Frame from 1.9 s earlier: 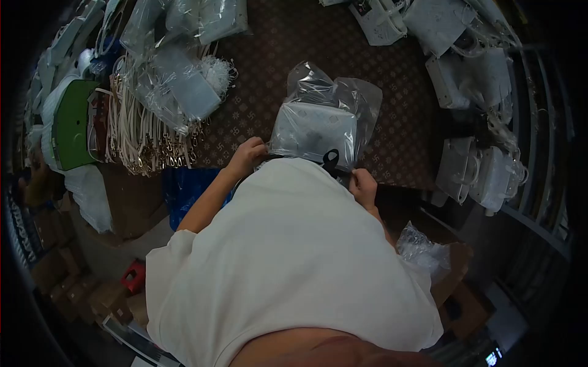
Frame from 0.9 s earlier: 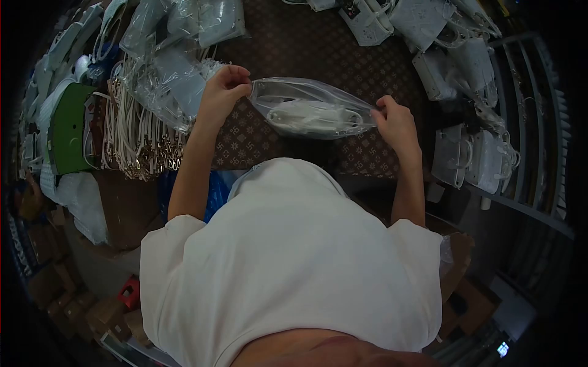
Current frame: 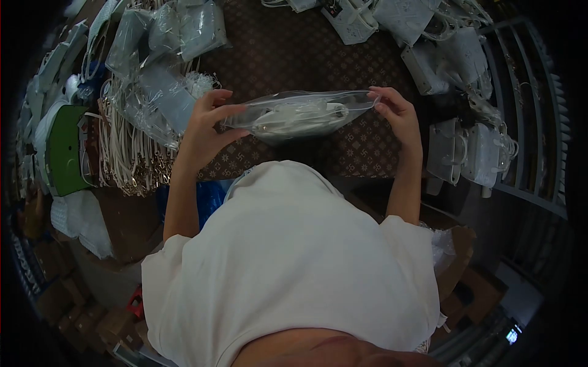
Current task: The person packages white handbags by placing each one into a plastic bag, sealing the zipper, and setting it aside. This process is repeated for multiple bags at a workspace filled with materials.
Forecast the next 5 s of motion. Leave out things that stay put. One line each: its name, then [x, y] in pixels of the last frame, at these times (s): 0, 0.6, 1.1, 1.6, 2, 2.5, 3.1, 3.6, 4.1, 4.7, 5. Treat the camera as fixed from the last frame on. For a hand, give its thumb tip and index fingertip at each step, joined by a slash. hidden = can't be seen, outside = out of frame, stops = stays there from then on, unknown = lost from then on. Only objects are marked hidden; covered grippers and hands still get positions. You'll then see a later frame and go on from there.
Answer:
white handbag: [300, 121] [311, 120] [303, 121] [273, 111] [301, 119] [281, 123] [254, 76] outside hidden hidden hidden
clear plastic zipper bag: [301, 113] [319, 116] [299, 114] [278, 110] [312, 117] [292, 118] [250, 57] outside hidden hidden hidden
clear plastic zipper bag: hidden hidden hidden hidden hidden hidden hidden hidden [165, 95] [262, 114] [274, 100]
left hand: [244, 122]/[243, 106] [252, 122]/[254, 106] [332, 118]/[336, 93] [355, 119]/[356, 114] [264, 108]/[266, 102] [217, 116]/[218, 108] [208, 62]/[215, 65] [124, 4]/[127, 5] [186, 116]/[179, 113] [249, 73]/[253, 78] [227, 69]/[225, 71]
right hand: [378, 104]/[374, 91] [389, 108]/[388, 108] [362, 116]/[361, 113] [366, 118]/[367, 116] [375, 113]/[375, 113] [374, 106]/[375, 107] [350, 123]/[347, 122] [337, 125]/[334, 125] [330, 129]/[328, 130] [291, 142]/[305, 104] [317, 113]/[313, 115]

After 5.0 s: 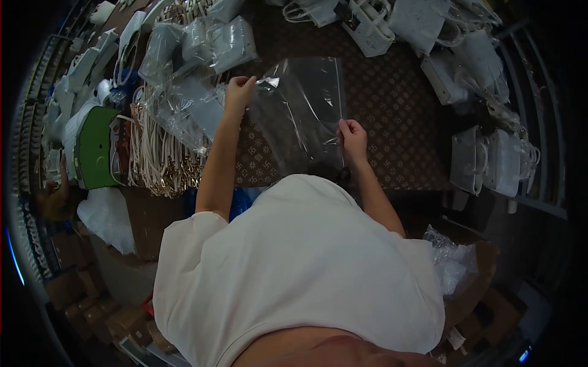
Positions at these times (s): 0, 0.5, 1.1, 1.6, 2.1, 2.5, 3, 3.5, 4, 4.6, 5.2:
white handbag: [369, 30] [369, 30] [369, 30] [369, 30] [369, 30] [357, 41] [376, 130] [328, 120] [311, 112] [301, 125] [300, 136]
clear plastic zipper bag: [299, 110] [299, 119] [290, 120] [301, 110] [294, 84] [293, 93] [292, 102] [278, 99] [269, 105] [291, 103] [301, 126]
left hand: [255, 80]/[253, 82] [305, 137]/[301, 124] [267, 104]/[268, 105] [268, 105]/[264, 105] [259, 62]/[259, 66] [274, 91]/[272, 91] [276, 89]/[275, 89] [285, 113]/[283, 103] [286, 139]/[279, 135] [265, 142]/[258, 138] [264, 178]/[266, 173]
right hand: [340, 123]/[336, 125] [321, 139]/[324, 143] [317, 152]/[321, 154] [343, 98]/[351, 85] [390, 42]/[390, 41] [374, 49]/[375, 51] [411, 147]/[406, 143] [351, 139]/[344, 138] [330, 136]/[324, 131] [340, 96]/[336, 90] [353, 169]/[349, 166]

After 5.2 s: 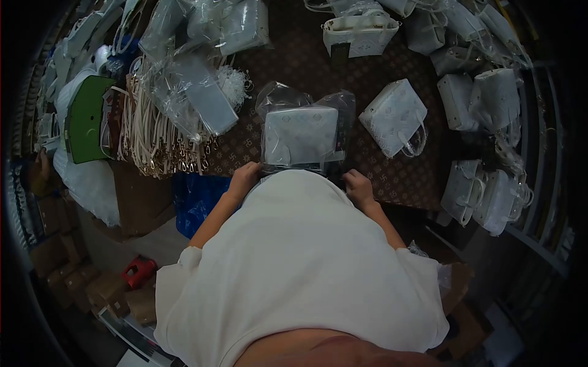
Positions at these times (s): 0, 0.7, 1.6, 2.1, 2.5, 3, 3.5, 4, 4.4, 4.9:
white handbag: [300, 136] [301, 142] [313, 144] [322, 146] [306, 144] [327, 137] outside hidden hidden hidden
clear plastic zipper bag: [303, 127] [298, 144] [323, 151] [330, 148] [307, 144] [326, 135] outside hidden hidden hidden
clear plastic zipper bag: hidden hidden hidden hidden hidden hidden hidden [197, 94] [279, 122] [279, 115]
left hand: [257, 174]/[259, 169] [218, 106]/[223, 103] [366, 152]/[369, 147] [248, 123]/[247, 120] [234, 121]/[235, 112] [294, 136]/[299, 116] [160, 12]/[170, 12] [217, 113]/[212, 113] [253, 91]/[257, 105] [268, 68]/[268, 82]
right hand: [348, 179]/[345, 176] [370, 150]/[371, 145] [377, 154]/[379, 150] [387, 147]/[389, 144] [388, 143]/[389, 142] [404, 133]/[401, 130] [415, 164]/[416, 161] [393, 148]/[393, 144] [323, 155]/[333, 126] [300, 128]/[301, 92]

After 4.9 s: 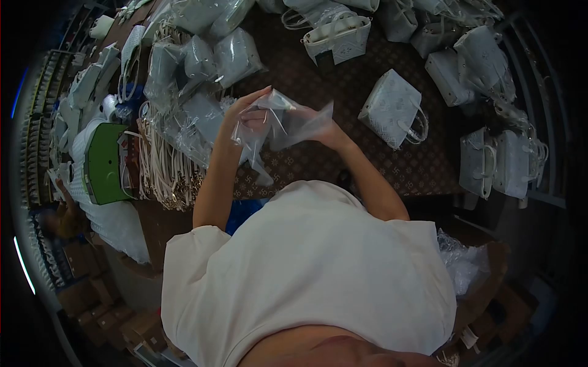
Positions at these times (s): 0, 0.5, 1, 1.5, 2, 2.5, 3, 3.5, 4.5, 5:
white handbag: [390, 108] [390, 108] [390, 108] [390, 108] [390, 108] [391, 107] [359, 141] [329, 119] [303, 138] [305, 113]
clear plastic zipper bag: [277, 127] [294, 118] [298, 106] [292, 115] [308, 109] [303, 103] [297, 111] [289, 98] [295, 113] [305, 114]
left hand: [257, 87]/[258, 98] [257, 74]/[251, 71] [312, 145]/[310, 136] [277, 120]/[276, 118] [277, 114]/[276, 115] [278, 82]/[273, 82] [297, 90]/[294, 90] [287, 135]/[286, 130] [269, 158]/[267, 150] [251, 127]/[254, 119]
right hand: [300, 137]/[294, 104] [333, 118]/[336, 121] [314, 136]/[317, 140] [321, 142]/[328, 141] [302, 143]/[297, 131] [403, 125]/[403, 129] [380, 165]/[379, 165] [341, 139]/[338, 141] [332, 150]/[337, 122] [363, 110]/[360, 105]

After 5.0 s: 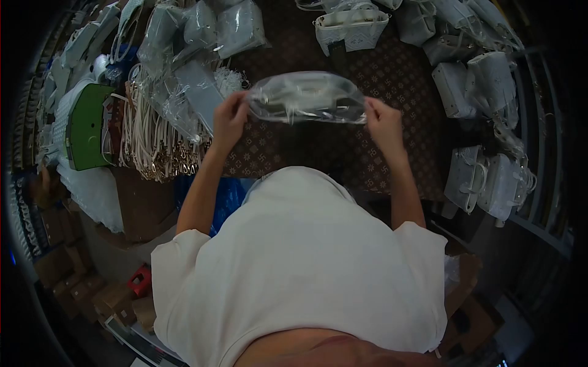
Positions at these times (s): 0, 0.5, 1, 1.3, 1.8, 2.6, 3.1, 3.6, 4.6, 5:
white handbag: [306, 97] [308, 122] [307, 110] [317, 111] [298, 107] [331, 115] [299, 115] [292, 118] [262, 35] [178, 11]
clear plastic zipper bag: [306, 98] [308, 118] [310, 110] [318, 112] [292, 107] [327, 113] [304, 113] [301, 115] [239, 34] [177, 9]
left hand: [246, 103]/[251, 95] [251, 106]/[257, 102] [236, 105]/[239, 98] [305, 114]/[305, 87] [376, 122]/[376, 118] [323, 111]/[325, 107] [248, 116]/[250, 110] [232, 121]/[236, 116] [185, 30]/[190, 31] [220, 99]/[212, 103]
right hand: [367, 105]/[364, 99] [352, 111]/[357, 95] [384, 125]/[385, 113] [386, 128]/[386, 118] [390, 122]/[392, 121] [395, 115]/[395, 116] [330, 118]/[332, 98] [309, 112]/[329, 112] [404, 122]/[400, 122] [369, 116]/[370, 115]

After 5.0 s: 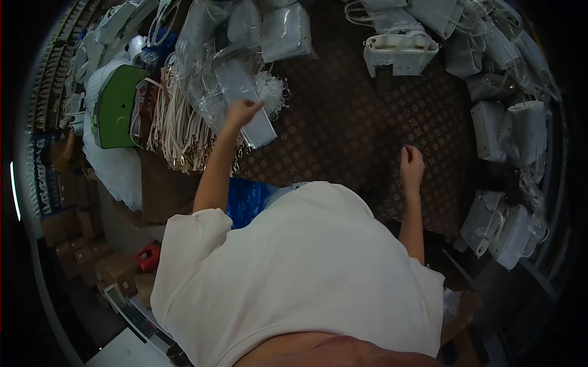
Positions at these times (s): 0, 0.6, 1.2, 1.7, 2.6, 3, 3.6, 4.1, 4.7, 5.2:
clear plastic zipper bag: hidden [240, 103] [311, 133] [339, 104] [324, 116] [352, 122] [379, 135] [371, 136] [364, 123] [349, 113]
white handbag: [513, 237] [513, 237] [513, 237] [513, 237] [513, 237] [513, 237] [514, 235] [511, 229] [377, 179] [375, 153]
left hand: [259, 105]/[250, 107] [245, 114]/[243, 112] [281, 81]/[284, 89] [353, 118]/[358, 104] [304, 100]/[304, 102] [317, 127]/[318, 124] [356, 135]/[356, 131] [355, 146]/[359, 140] [370, 136]/[368, 133] [326, 151]/[320, 141]
right hand: [404, 148]/[406, 147] [368, 149]/[370, 142] [334, 147]/[348, 121] [363, 129]/[358, 133] [345, 154]/[348, 158] [395, 129]/[394, 131] [513, 263]/[512, 276] [523, 239]/[524, 241] [397, 190]/[398, 191] [393, 174]/[389, 174]

